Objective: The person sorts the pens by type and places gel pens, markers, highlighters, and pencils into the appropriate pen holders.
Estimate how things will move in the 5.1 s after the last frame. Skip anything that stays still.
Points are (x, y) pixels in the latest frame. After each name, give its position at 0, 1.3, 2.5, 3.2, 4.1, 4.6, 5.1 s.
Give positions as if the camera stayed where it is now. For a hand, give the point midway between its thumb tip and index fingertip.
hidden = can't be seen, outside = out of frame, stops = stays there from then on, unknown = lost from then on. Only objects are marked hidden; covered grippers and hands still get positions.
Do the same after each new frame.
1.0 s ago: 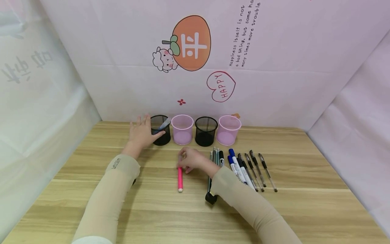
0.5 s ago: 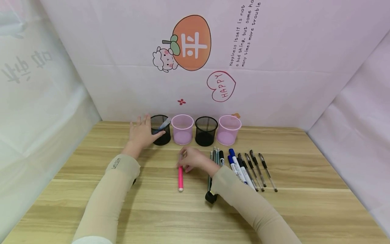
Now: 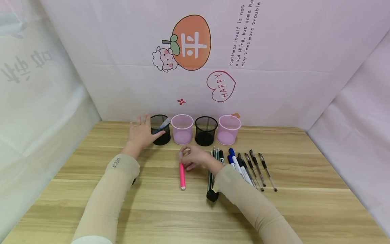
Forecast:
pink highlighter: (182, 173) (180, 144) (176, 112) (168, 117) (159, 121) stops
right hand: (183, 157) (187, 129) (190, 105) (181, 112) (180, 116) (190, 123) (203, 131)

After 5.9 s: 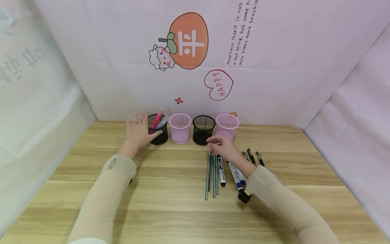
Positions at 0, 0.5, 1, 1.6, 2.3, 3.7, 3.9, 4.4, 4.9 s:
green pencil: (208, 174) (208, 174) (207, 174) (203, 174) (203, 173) (205, 166) (204, 161) (205, 130) (207, 113)
right hand: (212, 143) (211, 149) (211, 150) (204, 150) (200, 155) (204, 145) (205, 138) (216, 111) (227, 101)

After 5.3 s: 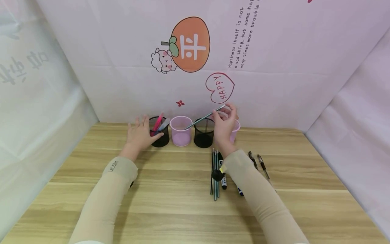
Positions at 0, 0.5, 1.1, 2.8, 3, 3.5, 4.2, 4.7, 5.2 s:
green pencil: (204, 118) (188, 127) stops
black striped pencil: (212, 173) (212, 173) (212, 173) (212, 173) (212, 173) (212, 173) (205, 171) stops
right hand: (223, 107) (212, 114) (211, 119) (216, 145) (216, 147) (215, 151) (209, 151) (204, 153) (202, 155)

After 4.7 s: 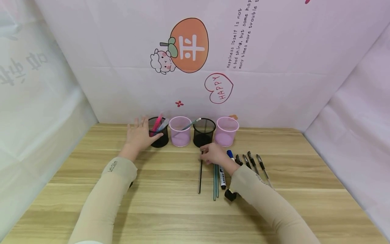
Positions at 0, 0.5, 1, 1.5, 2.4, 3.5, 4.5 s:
black striped pencil: (200, 172) (202, 173) (203, 173) (204, 173) (206, 169) (206, 151) (206, 117)
right hand: (203, 153) (201, 155) (201, 154) (202, 155) (204, 150) (207, 130) (222, 104)

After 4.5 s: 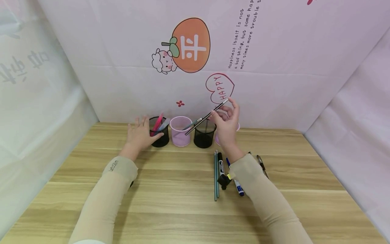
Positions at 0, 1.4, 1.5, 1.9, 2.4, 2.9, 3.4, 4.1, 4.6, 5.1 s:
black striped pencil: (207, 117) (184, 129) stops
right hand: (223, 104) (203, 121) (203, 122) (207, 126) (211, 133) (212, 139) (214, 145) (214, 150) stops

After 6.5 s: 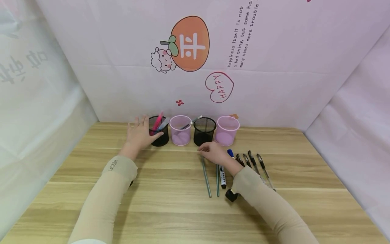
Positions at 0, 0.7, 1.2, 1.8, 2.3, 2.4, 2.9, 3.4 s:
green pencil: (206, 174) (206, 174) (206, 173) (208, 172) (210, 168) (210, 167) (211, 157) (212, 136)
right hand: (202, 152) (202, 154) (201, 155) (202, 153) (204, 149) (205, 147) (207, 135) (215, 113)

